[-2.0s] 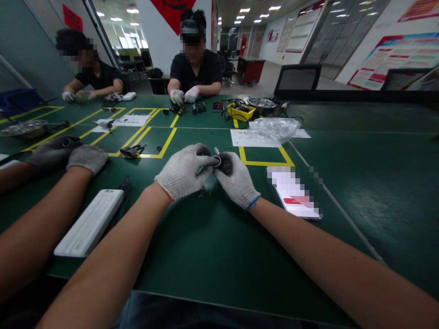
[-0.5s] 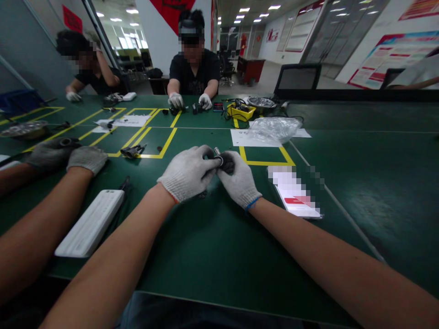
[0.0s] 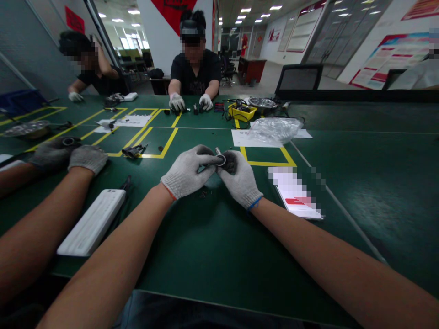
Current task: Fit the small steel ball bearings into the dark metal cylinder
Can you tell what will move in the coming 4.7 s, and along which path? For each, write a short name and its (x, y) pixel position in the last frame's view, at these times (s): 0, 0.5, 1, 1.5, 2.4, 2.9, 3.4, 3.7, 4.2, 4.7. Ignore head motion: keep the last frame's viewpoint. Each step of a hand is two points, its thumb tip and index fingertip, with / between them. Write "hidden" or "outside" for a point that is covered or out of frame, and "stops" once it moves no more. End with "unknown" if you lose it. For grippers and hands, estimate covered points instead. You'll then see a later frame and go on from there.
left hand: (213, 166)/(221, 161) (214, 167)/(220, 162) (214, 168)/(220, 163) (214, 169)/(221, 163) (214, 168)/(217, 165) (215, 168)/(220, 163) (215, 169)/(221, 162) (215, 168)/(221, 161) (219, 168)/(223, 160) (222, 172)/(225, 164)

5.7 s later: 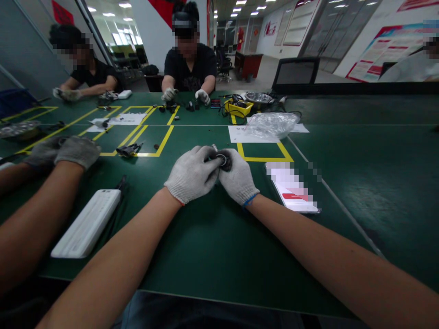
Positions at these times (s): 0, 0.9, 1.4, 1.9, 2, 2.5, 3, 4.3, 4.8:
dark metal cylinder: (224, 161) (221, 161) (221, 161) (221, 160) (221, 161) (219, 161) (226, 157) (217, 164) (216, 166)
left hand: (217, 170)/(221, 161) (215, 170)/(219, 161) (214, 169)/(219, 161) (213, 168)/(220, 160) (215, 168)/(221, 160) (215, 168)/(218, 162) (216, 182)/(213, 180) (215, 163)/(214, 162) (212, 165)/(212, 165)
right hand: (214, 164)/(216, 156) (215, 165)/(211, 153) (214, 166)/(211, 153) (215, 167)/(212, 155) (216, 166)/(214, 156) (214, 167)/(211, 154) (217, 160)/(220, 149) (208, 169)/(207, 155) (209, 171)/(205, 158)

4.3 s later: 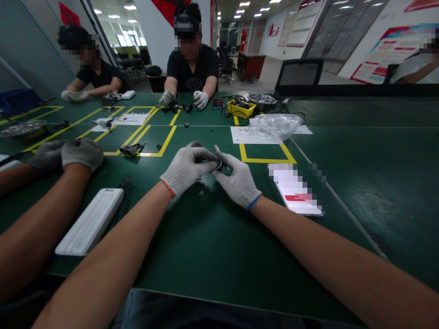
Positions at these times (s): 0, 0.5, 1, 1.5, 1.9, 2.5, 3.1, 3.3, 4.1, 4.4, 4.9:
dark metal cylinder: (219, 164) (218, 166) (215, 166) (220, 163) (218, 163) (219, 167) (223, 175) (224, 174) (222, 177) (221, 178) (223, 174)
left hand: (217, 164)/(216, 162) (214, 165)/(214, 165) (214, 166)/(207, 159) (207, 177)/(208, 178) (209, 190)/(212, 189) (213, 167)/(215, 164) (222, 176)/(222, 172) (224, 178)/(225, 174) (223, 178)/(217, 164) (224, 181)/(217, 165) (222, 175)/(217, 165)
right hand: (210, 169)/(209, 155) (211, 171)/(207, 158) (213, 173)/(207, 159) (212, 168)/(211, 157) (211, 169)/(211, 159) (217, 176)/(211, 167) (211, 177)/(211, 177) (211, 178)/(209, 175) (212, 180)/(212, 179) (210, 181)/(210, 180) (210, 179)/(210, 175)

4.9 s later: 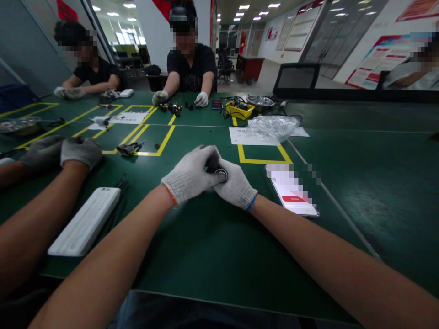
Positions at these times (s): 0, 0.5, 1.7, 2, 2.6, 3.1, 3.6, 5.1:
left hand: (220, 176)/(215, 166) (222, 174)/(223, 173) (198, 176)/(202, 177) (198, 178)/(201, 178) (203, 159)/(205, 157) (222, 170)/(222, 167) (223, 173)/(225, 172) (223, 171)/(225, 170)
right hand: (208, 179)/(208, 175) (210, 177)/(208, 173) (212, 175)/(211, 166) (211, 176)/(207, 168) (210, 171)/(211, 170) stops

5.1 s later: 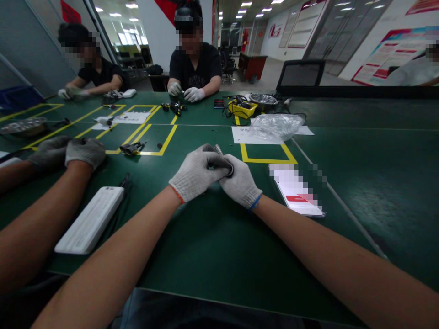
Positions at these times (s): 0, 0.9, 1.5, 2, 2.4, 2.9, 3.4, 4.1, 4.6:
dark metal cylinder: (228, 169) (228, 167) (227, 166) (187, 149) (184, 154) (188, 142) (189, 125) (199, 111) hidden
left hand: (226, 170)/(228, 169) (219, 164)/(219, 153) (231, 176)/(231, 164) (192, 155)/(190, 147) (187, 157)/(187, 149) (189, 146)/(187, 138) (188, 131)/(185, 123) (185, 139)/(182, 137) (143, 150)/(128, 147)
right hand: (216, 172)/(216, 170) (214, 168)/(217, 165) (216, 169)/(221, 144) (223, 161)/(230, 142) (224, 159)/(230, 147) (224, 161)/(229, 147) (219, 162)/(224, 148) (219, 162)/(221, 150) (218, 162)/(220, 153)

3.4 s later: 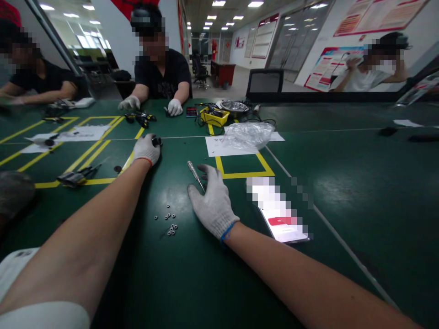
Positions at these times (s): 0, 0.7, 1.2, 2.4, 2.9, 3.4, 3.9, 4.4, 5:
dark metal cylinder: (156, 141) (167, 124) hidden hidden hidden hidden hidden hidden hidden
dark metal cylinder: (73, 179) (73, 179) hidden (87, 182) (93, 176) (165, 182) (185, 196) (181, 205) (181, 205)
left hand: (158, 146)/(154, 137) (153, 157)/(151, 154) (98, 176)/(76, 174) (97, 176)/(79, 172) (104, 180)/(97, 171) (177, 181)/(173, 168) (157, 195)/(157, 195) (163, 198)/(167, 195) (177, 201)/(179, 197)
right hand: (192, 185)/(197, 167) (193, 184)/(195, 169) (192, 184)/(194, 172) (192, 183)/(192, 178) (193, 183)/(193, 179) (184, 192)/(185, 168) (181, 200)/(181, 187) (179, 206)/(178, 192) (179, 205)/(178, 193)

